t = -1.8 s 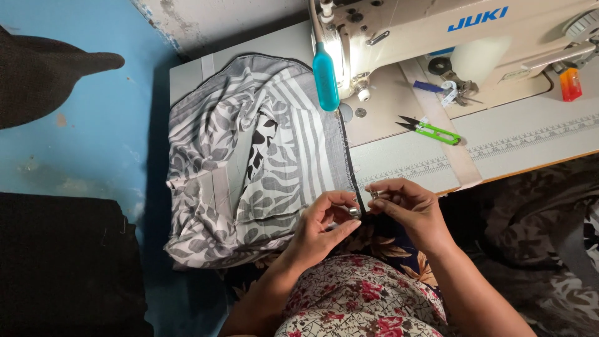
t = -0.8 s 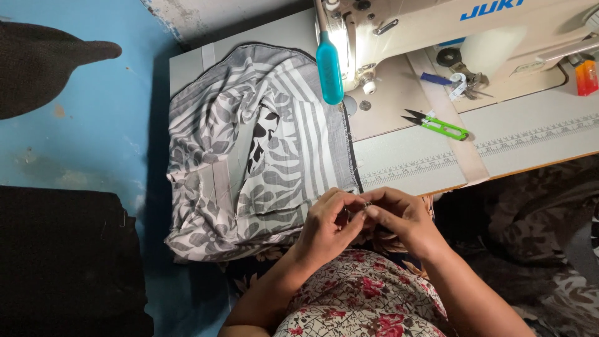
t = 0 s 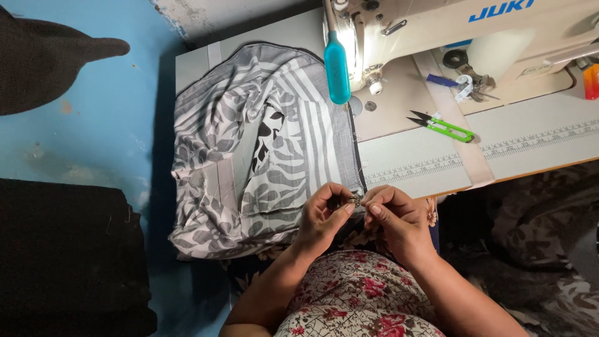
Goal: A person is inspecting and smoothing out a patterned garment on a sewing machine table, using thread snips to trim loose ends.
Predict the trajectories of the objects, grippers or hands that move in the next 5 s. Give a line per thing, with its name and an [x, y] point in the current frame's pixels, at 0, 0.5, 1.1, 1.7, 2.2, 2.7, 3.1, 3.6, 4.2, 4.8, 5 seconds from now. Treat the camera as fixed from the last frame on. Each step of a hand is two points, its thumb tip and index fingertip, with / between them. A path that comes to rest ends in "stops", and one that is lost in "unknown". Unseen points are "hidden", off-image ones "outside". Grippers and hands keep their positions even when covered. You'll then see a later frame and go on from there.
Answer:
metal bobbin case: [353, 199] [338, 191] [339, 190] [340, 190] [345, 198] [337, 192] [337, 191] [336, 190] [340, 193] [326, 184] [332, 189]
small metal bobbin: [359, 200] [340, 190] [341, 189] [341, 189] [347, 197] [339, 191] [339, 190] [338, 189] [342, 193] [328, 183] [334, 188]
left hand: [352, 207]/[353, 202] [336, 195]/[340, 192] [338, 192]/[342, 190] [338, 192]/[342, 190] [345, 203]/[349, 200] [335, 196]/[340, 193] [334, 194]/[340, 191] [333, 193]/[338, 190] [337, 197]/[342, 194] [324, 189]/[331, 187] [330, 194]/[335, 191]
right hand: [373, 205]/[372, 208] [368, 212]/[369, 215] [345, 210]/[350, 199] [348, 208]/[349, 201] [362, 206]/[362, 209] [354, 212]/[352, 208] [337, 214]/[340, 212] [350, 210]/[353, 210] [350, 203]/[359, 207] [343, 233]/[353, 229] [366, 244]/[374, 243]

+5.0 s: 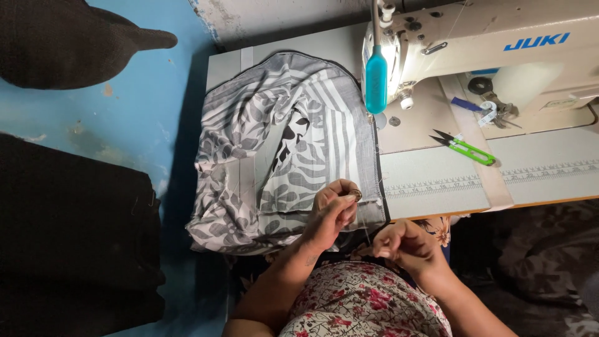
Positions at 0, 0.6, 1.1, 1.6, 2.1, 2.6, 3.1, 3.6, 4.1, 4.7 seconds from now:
metal bobbin case: [355, 196] [365, 202] [357, 194] [361, 196] [362, 204] [358, 221] [360, 223] [364, 218] [362, 216] [358, 214]
small metal bobbin: [357, 195] [367, 203] [359, 193] [364, 195] [366, 204] [377, 217] [378, 218] [381, 212] [375, 207] [507, 143]
left hand: [352, 199]/[357, 197] [363, 208]/[364, 206] [357, 201]/[361, 200] [359, 202]/[364, 199] [362, 207]/[365, 204] [371, 224]/[372, 220] [375, 222]/[373, 220] [381, 219]/[375, 215] [372, 214]/[380, 210] [378, 217]/[381, 209]
right hand: [384, 252]/[394, 251] [424, 229]/[436, 225] [409, 240]/[422, 240] [370, 218]/[373, 192] [377, 214]/[370, 211] [390, 216]/[387, 220] [496, 266]/[488, 263] [555, 266]/[565, 245] [380, 221]/[375, 200] [509, 148]/[506, 142]

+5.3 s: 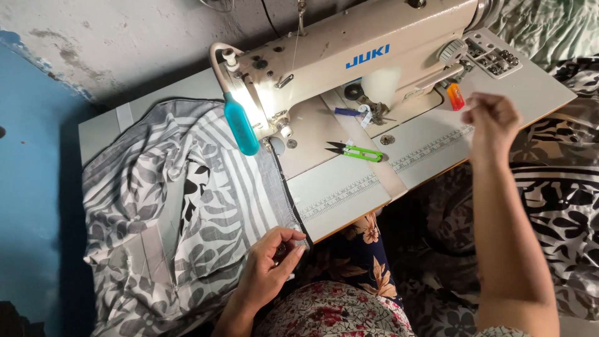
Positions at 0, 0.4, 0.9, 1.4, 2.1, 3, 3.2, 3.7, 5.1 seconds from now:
metal bobbin case: [281, 252] [282, 253] [283, 253] [280, 247] [282, 243] [285, 244] [284, 244] [284, 245] [298, 236]
left hand: [301, 249]/[304, 242] [300, 249]/[304, 243] [304, 248]/[306, 242] [300, 242]/[302, 237] [301, 241]/[304, 234] [303, 241]/[306, 234] [303, 241]/[307, 234] [304, 241]/[307, 234] [318, 238]/[317, 223]
right hand: [471, 101]/[470, 96] [474, 43]/[477, 58] [465, 54]/[474, 51] [465, 53]/[462, 50] [461, 43]/[468, 45] [464, 37]/[471, 48] [465, 40]/[458, 43] [467, 40]/[466, 45] [439, 206]/[425, 205]

